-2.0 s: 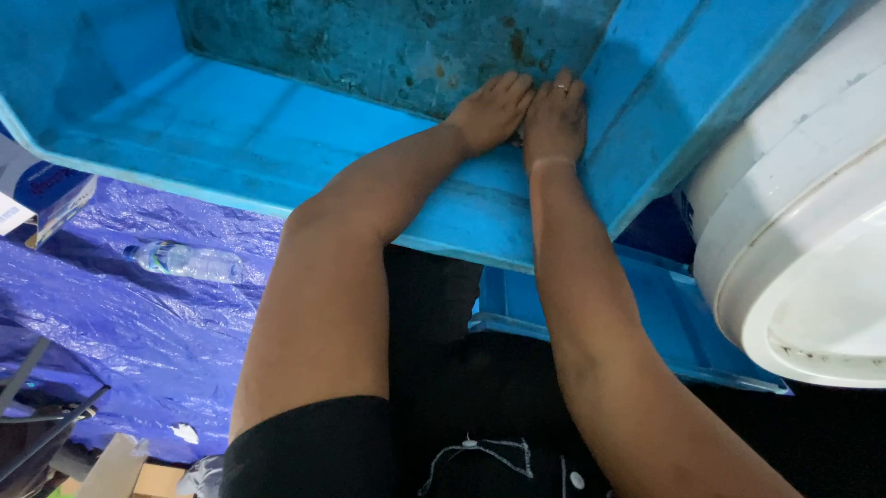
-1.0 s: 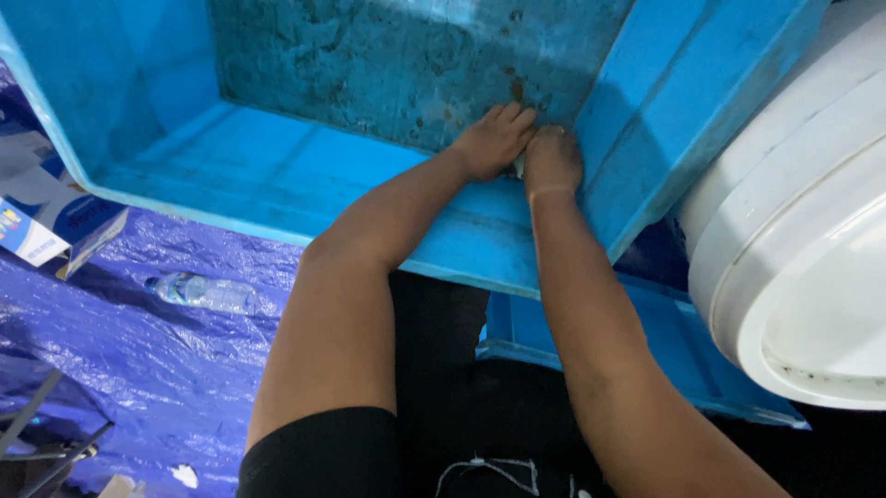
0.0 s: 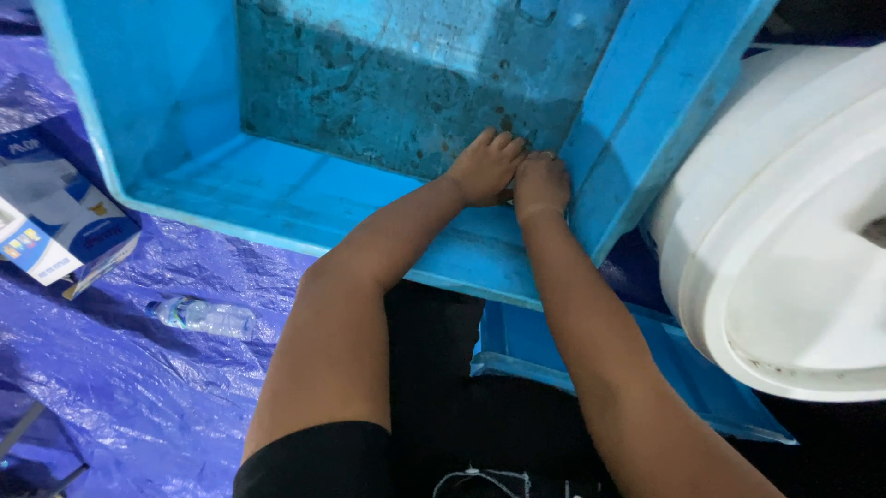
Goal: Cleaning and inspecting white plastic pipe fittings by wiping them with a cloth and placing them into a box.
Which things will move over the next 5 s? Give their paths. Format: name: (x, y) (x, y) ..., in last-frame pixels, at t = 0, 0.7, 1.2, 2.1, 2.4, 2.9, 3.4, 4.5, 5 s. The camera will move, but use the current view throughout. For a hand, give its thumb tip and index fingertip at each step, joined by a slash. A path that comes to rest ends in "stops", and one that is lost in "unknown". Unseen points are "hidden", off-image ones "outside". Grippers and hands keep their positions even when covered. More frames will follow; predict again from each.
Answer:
white four-way pipe fitting: (509, 194) (563, 256) stops
left hand: (513, 191)/(518, 158) (746, 313)/(790, 298) (840, 360)/outside outside outside outside outside outside outside
right hand: (530, 174)/(542, 161) (723, 314)/(789, 270) (834, 365)/outside outside outside outside outside outside outside

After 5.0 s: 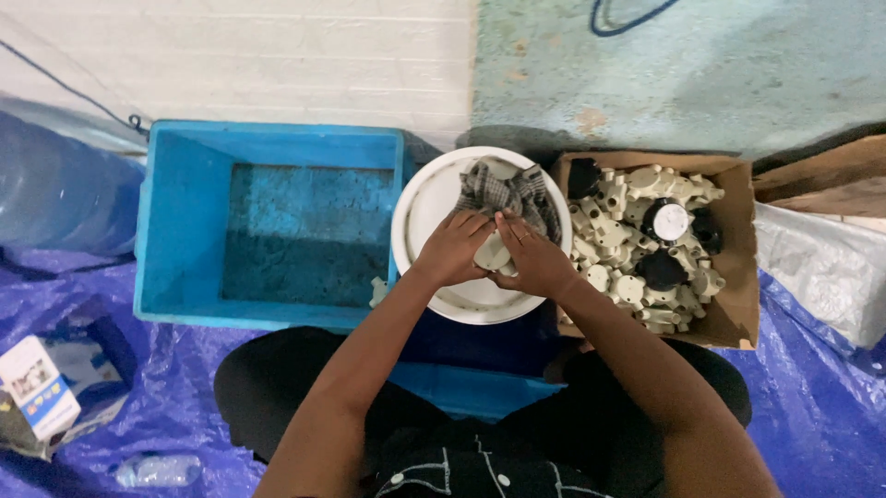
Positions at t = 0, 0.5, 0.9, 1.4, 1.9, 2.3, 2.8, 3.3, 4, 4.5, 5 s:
round white pipe fitting: (491, 253) (468, 257) (472, 254) (460, 240) (458, 245) (463, 242) (466, 230) (468, 240) (467, 240) (468, 236) hidden
gray checkered cloth: (509, 198) (509, 198) (509, 198) (498, 210) stops
left hand: (487, 270)/(495, 227) (466, 277)/(467, 233) (481, 283)/(471, 234) (487, 275)/(473, 252) (475, 270)/(463, 261) (473, 271)/(469, 234) (472, 266)/(463, 230) (468, 268)/(464, 230) (465, 263)/(465, 230) (466, 267)/(464, 228) (462, 270)/(459, 235)
right hand: (494, 275)/(497, 216) (464, 278)/(470, 222) (505, 261)/(496, 240) (477, 244)/(478, 241) (478, 257)/(473, 245) (468, 282)/(467, 252) (460, 273)/(472, 236) (458, 277)/(471, 248) (457, 258)/(470, 243) (461, 275)/(473, 245) (459, 269)/(468, 246)

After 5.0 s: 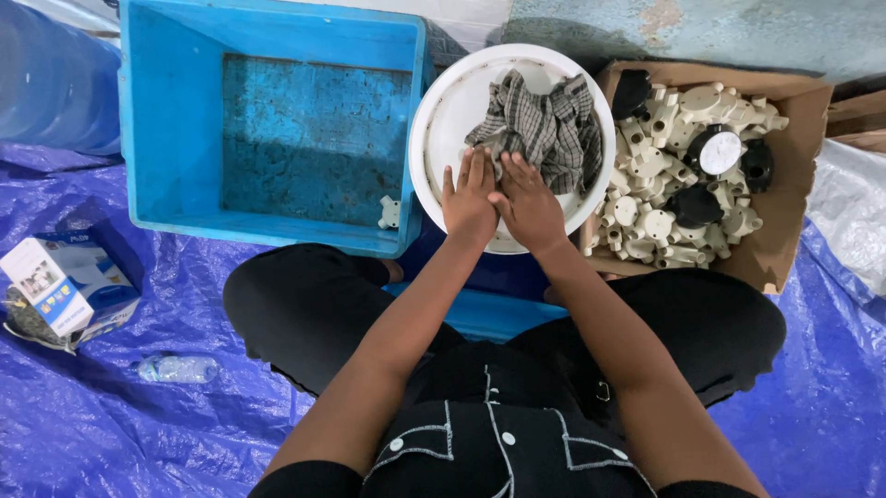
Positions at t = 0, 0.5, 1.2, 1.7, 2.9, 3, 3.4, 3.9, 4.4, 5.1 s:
left hand: (488, 194)/(488, 154) (501, 189)/(488, 156) (503, 183)/(481, 159) (491, 173)/(484, 158) (498, 182)/(498, 142) (501, 186)/(498, 141) (491, 182)/(498, 141) (500, 186)/(499, 145) (501, 184)/(499, 145) (504, 190)/(492, 158)
right hand: (488, 193)/(498, 168) (492, 186)/(501, 157) (490, 196)/(496, 165) (490, 172)/(504, 142) (493, 175)/(512, 141) (489, 192)/(504, 160) (488, 193)/(504, 162) (510, 158)/(509, 139) (498, 196)/(501, 154) (495, 199)/(495, 168)

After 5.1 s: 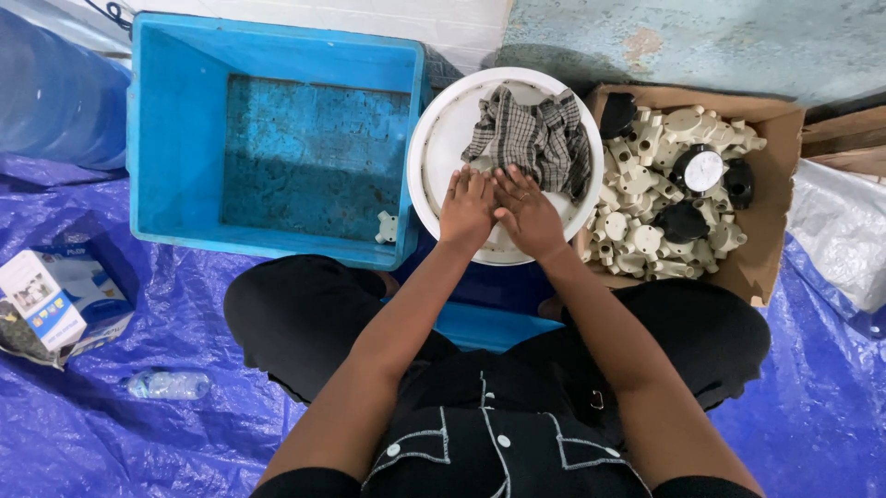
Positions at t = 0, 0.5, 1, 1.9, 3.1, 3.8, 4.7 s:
left hand: (498, 205)/(486, 174) (500, 199)/(488, 169) (497, 202)/(476, 173) (502, 204)/(492, 166) (495, 200)/(488, 167) (496, 193)/(477, 175) (493, 195)/(500, 163)
right hand: (489, 212)/(490, 183) (491, 195)/(493, 163) (487, 212)/(492, 178) (498, 190)/(506, 157) (492, 196)/(496, 170) (500, 192)/(503, 167) (494, 207)/(493, 188)

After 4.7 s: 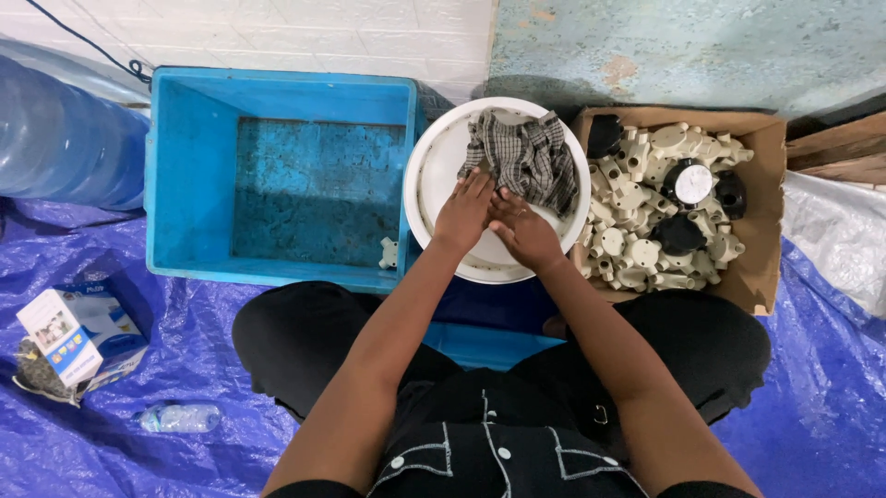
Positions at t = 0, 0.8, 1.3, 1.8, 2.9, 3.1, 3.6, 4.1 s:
left hand: (486, 215)/(490, 184) (489, 213)/(477, 184) (499, 220)/(477, 183) (496, 218)/(478, 186) (489, 216)/(475, 190) (490, 215)/(473, 191) (497, 209)/(492, 174) (489, 219)/(483, 182)
right hand: (487, 226)/(485, 207) (482, 231)/(489, 202) (500, 201)/(502, 180) (498, 198)/(482, 182) (479, 214)/(485, 181) (483, 216)/(485, 188) (481, 213)/(486, 205) (488, 219)/(492, 191)

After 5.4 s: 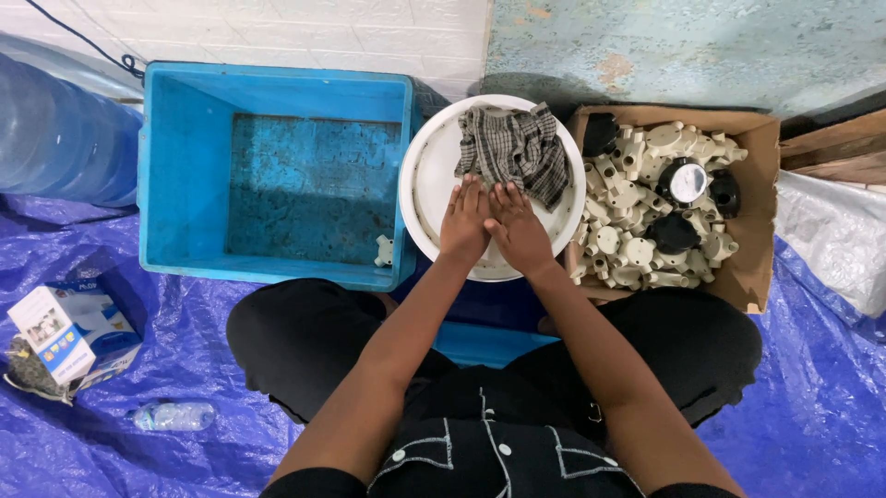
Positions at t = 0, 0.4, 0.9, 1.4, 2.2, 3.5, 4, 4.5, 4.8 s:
left hand: (494, 214)/(483, 189) (486, 217)/(482, 183) (484, 211)/(472, 198) (489, 208)/(480, 186) (491, 219)/(480, 181) (484, 220)/(477, 189) (486, 226)/(477, 184) stops
right hand: (484, 220)/(489, 192) (484, 221)/(488, 196) (474, 233)/(479, 203) (488, 208)/(488, 187) (478, 219)/(487, 194) (477, 228)/(483, 201) (498, 184)/(496, 165) (487, 216)/(485, 172) (490, 225)/(490, 184)

